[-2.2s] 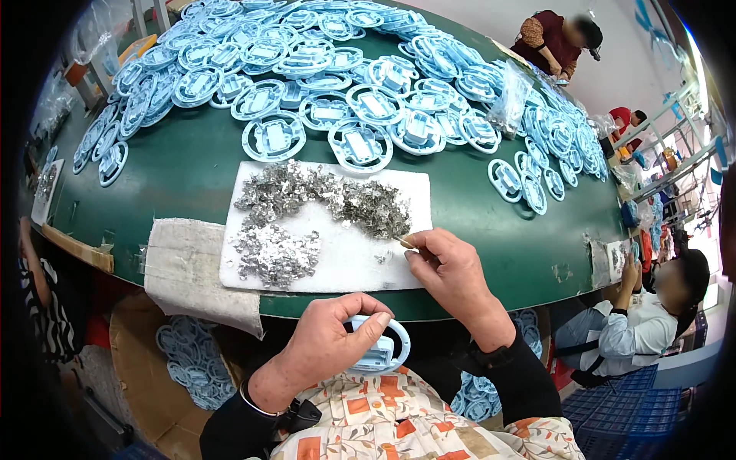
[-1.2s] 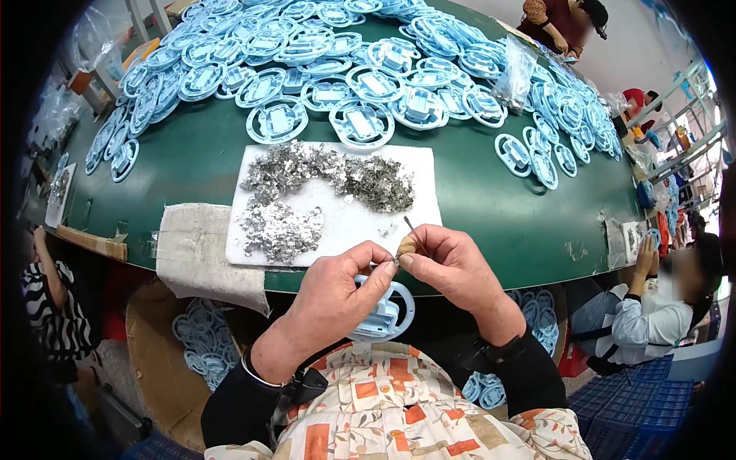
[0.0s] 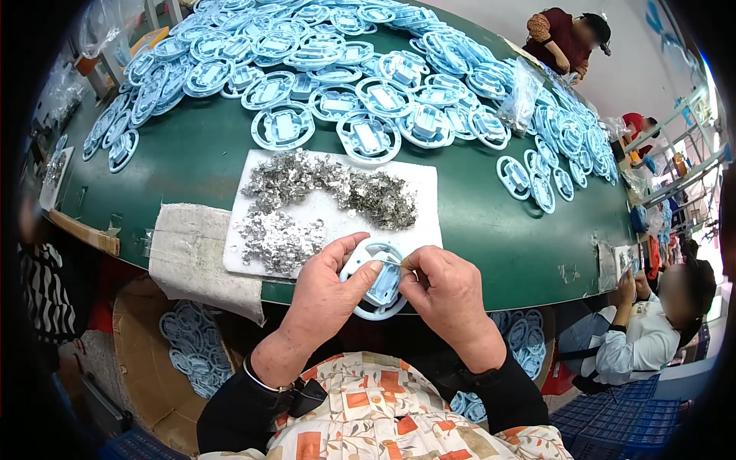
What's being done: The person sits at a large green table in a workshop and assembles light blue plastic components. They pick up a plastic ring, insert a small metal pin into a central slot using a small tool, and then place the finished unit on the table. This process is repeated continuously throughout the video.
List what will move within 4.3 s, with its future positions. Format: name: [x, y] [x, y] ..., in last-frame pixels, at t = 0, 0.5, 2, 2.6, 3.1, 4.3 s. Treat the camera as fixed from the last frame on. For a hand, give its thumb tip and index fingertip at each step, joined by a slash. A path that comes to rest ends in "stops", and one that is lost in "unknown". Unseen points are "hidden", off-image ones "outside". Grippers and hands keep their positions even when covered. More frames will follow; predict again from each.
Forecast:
light blue plastic ring: [375, 281] [380, 283] [367, 343] [351, 335] [354, 329] [369, 291]
thin metal tool: [393, 263] [429, 256] [367, 250] [342, 220] [394, 265] [377, 282]
left hand: [378, 264]/[369, 239] [371, 266]/[370, 241] [352, 328]/[366, 302] [340, 322]/[354, 296] [354, 277]/[364, 281] [357, 257]/[360, 252]
right hand: [409, 273]/[414, 270] [413, 264]/[413, 260] [370, 256]/[364, 244] [347, 227]/[348, 220] [379, 279]/[376, 266] [387, 279]/[388, 271]

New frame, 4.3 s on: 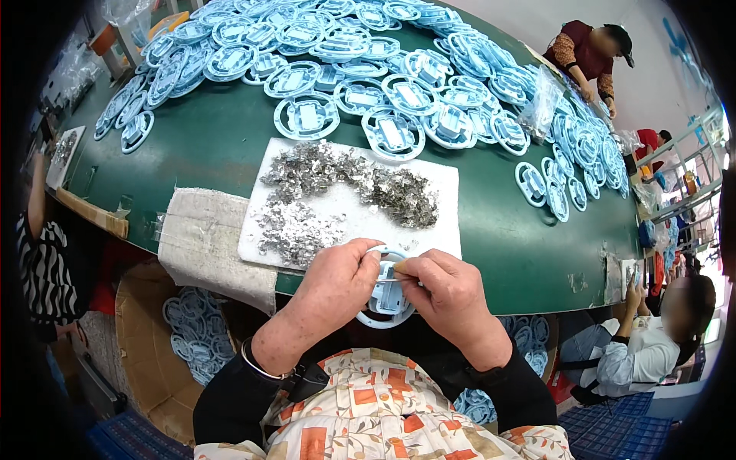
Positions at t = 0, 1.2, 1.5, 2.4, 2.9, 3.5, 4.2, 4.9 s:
light blue plastic ring: [384, 289] [380, 287] [390, 294] [393, 308] [247, 339] hidden hidden hidden
thin metal tool: [394, 279] [431, 265] [442, 261] [439, 281] [475, 261] [498, 254] hidden hidden
left hand: [375, 253]/[377, 249] [372, 252]/[374, 247] [377, 255]/[392, 252] [399, 307]/[427, 298] [235, 304]/[297, 290] [157, 282]/[157, 270] unknown
right hand: [405, 277]/[407, 270] [420, 299]/[422, 290] [431, 282]/[434, 260] [422, 303]/[428, 297] [472, 275]/[459, 275] [494, 265]/[482, 263] unknown

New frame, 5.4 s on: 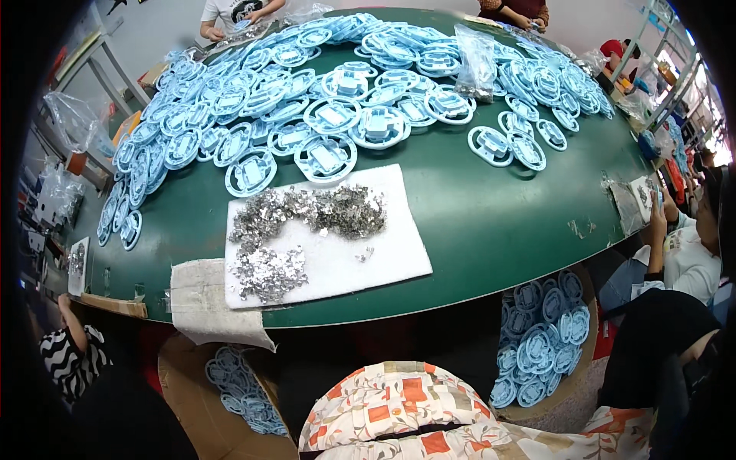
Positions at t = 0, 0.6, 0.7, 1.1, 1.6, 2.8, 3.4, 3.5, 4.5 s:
light blue plastic ring: [251, 174] [251, 174] [251, 174] [251, 174] [251, 174] [304, 214] [385, 318] [382, 320] [341, 302]
left hand: [190, 210]/[210, 137] [192, 218]/[209, 150] [190, 214]/[207, 150] [190, 217]/[204, 154] unknown

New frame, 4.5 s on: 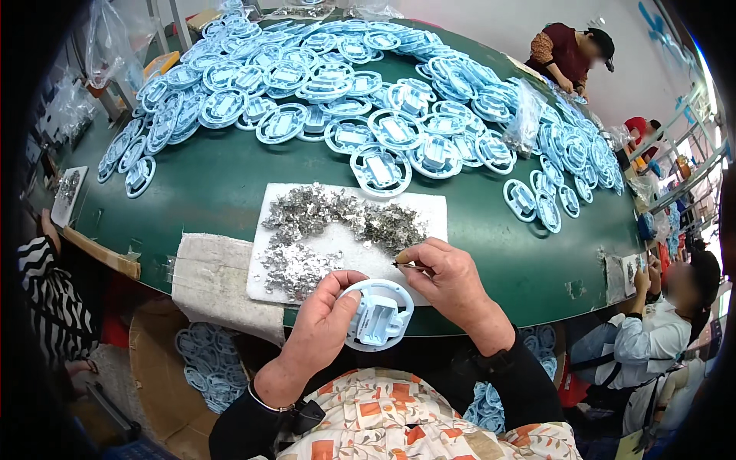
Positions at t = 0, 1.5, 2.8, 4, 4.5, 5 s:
light blue plastic ring: [375, 315] [373, 350] [350, 313] [381, 331] [384, 328] [384, 326]
thin metal tool: [412, 267] [349, 212] [363, 288] [459, 321] [422, 324] [418, 318]
small metal contact: hidden hidden [339, 252] [418, 313] hidden hidden
left hand: [357, 294]/[367, 282] [364, 326]/[377, 323] [326, 248]/[347, 258] [379, 298]/[392, 294] [377, 291]/[387, 286] [391, 303]/[388, 290]
right hand: [406, 271]/[405, 262] [346, 225]/[341, 216] [360, 250]/[355, 246] [428, 317]/[430, 313] [411, 313]/[414, 308] [414, 317]/[416, 307]

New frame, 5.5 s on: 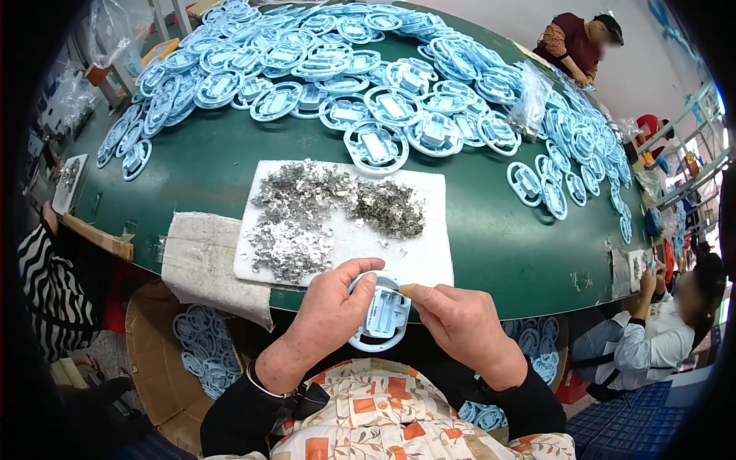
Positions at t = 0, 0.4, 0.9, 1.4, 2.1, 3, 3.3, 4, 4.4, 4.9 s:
light blue plastic ring: [378, 313] [379, 312] [389, 325] [385, 301] [386, 302] [367, 302] [392, 303] [378, 331] [383, 336] [392, 326]
thin metal tool: hidden hidden hidden hidden hidden hidden hidden hidden [452, 280] [458, 248]
right hand: [421, 310]/[408, 288] [422, 314]/[397, 285] [415, 304]/[405, 289] [427, 297]/[418, 274] [425, 299]/[416, 277] [387, 335]/[378, 302] [416, 343]/[413, 324] [411, 267]/[409, 255] [418, 281]/[418, 277] [428, 270]/[424, 274]

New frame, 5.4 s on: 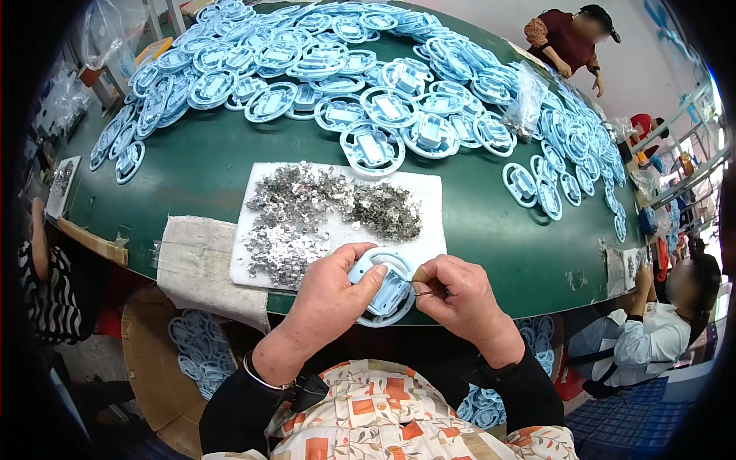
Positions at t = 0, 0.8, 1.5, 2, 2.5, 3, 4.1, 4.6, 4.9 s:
light blue plastic ring: [381, 286] [386, 290] [366, 310] [377, 323] [355, 339] [363, 336] [385, 286] stops
thin metal tool: [427, 293] hidden hidden hidden [337, 228] [342, 219] [408, 272] [390, 276] [387, 274]
left hand: [382, 271]/[376, 254] [381, 272]/[380, 254] [364, 282]/[393, 280] [371, 295]/[400, 289] [339, 322]/[355, 293] [343, 312]/[362, 292] [377, 261]/[377, 255] [383, 262]/[382, 252] [383, 262]/[382, 251]
right hand: [419, 294]/[424, 283] [417, 274]/[420, 268] [400, 298]/[403, 277] [399, 299]/[401, 280] [331, 235]/[336, 224] [346, 227]/[344, 216] [413, 282]/[417, 273] [413, 281]/[419, 275] [407, 276]/[414, 271]

